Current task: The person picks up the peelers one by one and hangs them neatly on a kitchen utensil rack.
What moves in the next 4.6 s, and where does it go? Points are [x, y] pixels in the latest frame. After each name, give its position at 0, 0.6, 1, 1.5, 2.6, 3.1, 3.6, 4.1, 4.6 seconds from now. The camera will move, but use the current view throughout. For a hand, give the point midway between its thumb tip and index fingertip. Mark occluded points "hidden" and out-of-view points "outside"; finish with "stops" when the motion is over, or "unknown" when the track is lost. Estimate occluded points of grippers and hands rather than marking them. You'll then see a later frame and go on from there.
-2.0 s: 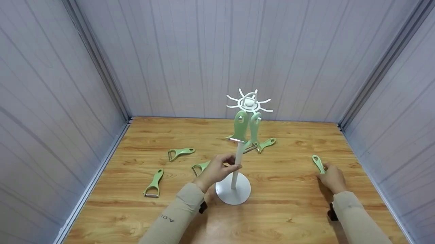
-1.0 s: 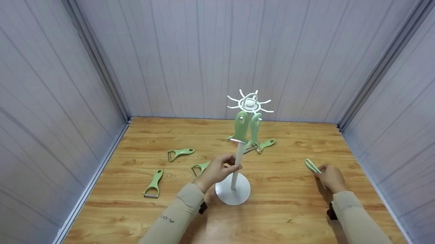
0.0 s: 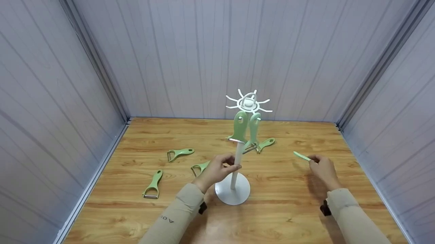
light green peeler: [304, 157] [299, 152] [296, 149] [290, 145] [283, 140] [280, 138] [278, 134] [275, 127] [270, 121]
right hand: [307, 158] [300, 153] [296, 150] [289, 145] [281, 141] [277, 139] [275, 135] [272, 129] [268, 124]

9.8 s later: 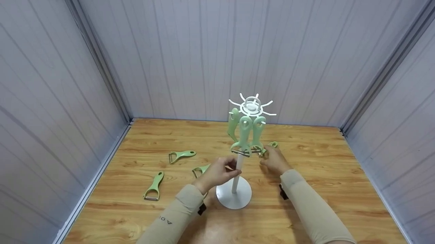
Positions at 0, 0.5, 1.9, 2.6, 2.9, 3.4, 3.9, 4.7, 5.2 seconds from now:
green peeler: [268, 147] [268, 148] [265, 157] [265, 156] [263, 157] [265, 156] [269, 154] [265, 147] [267, 139]
right hand: [259, 152] [257, 157] [269, 165] [262, 159] [264, 161] [265, 157] [265, 153] [265, 146] [265, 139]

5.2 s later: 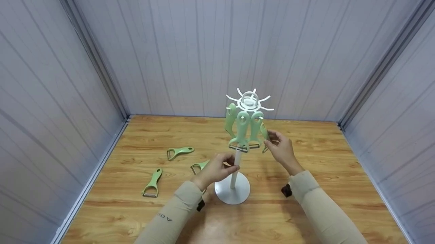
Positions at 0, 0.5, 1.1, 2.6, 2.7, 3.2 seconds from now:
green peeler: [265, 134] [267, 129] [271, 125] [272, 119] [270, 119] [265, 117]
right hand: [263, 134] [265, 130] [270, 126] [270, 121] [269, 120] [266, 116]

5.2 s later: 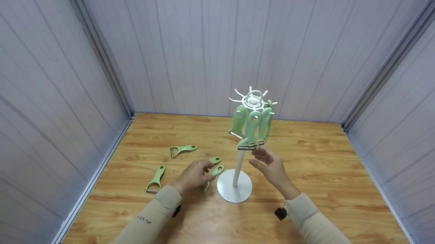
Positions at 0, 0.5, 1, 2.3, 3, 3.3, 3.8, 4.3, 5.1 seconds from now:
light green peeler: [214, 174] [214, 174] [215, 173] [214, 171] [211, 158] [211, 152] [210, 139] [210, 132] [213, 124]
left hand: [213, 171] [211, 177] [209, 181] [205, 176] [205, 160] [205, 154] [205, 143] [205, 136] [209, 127]
right hand: [249, 153] [237, 157] [234, 160] stops

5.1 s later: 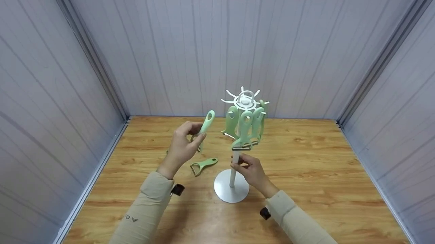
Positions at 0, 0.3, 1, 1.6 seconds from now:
light green peeler: [206, 125] [207, 120] [211, 112] [220, 114]
left hand: [203, 129] [205, 123] [209, 115] [218, 117]

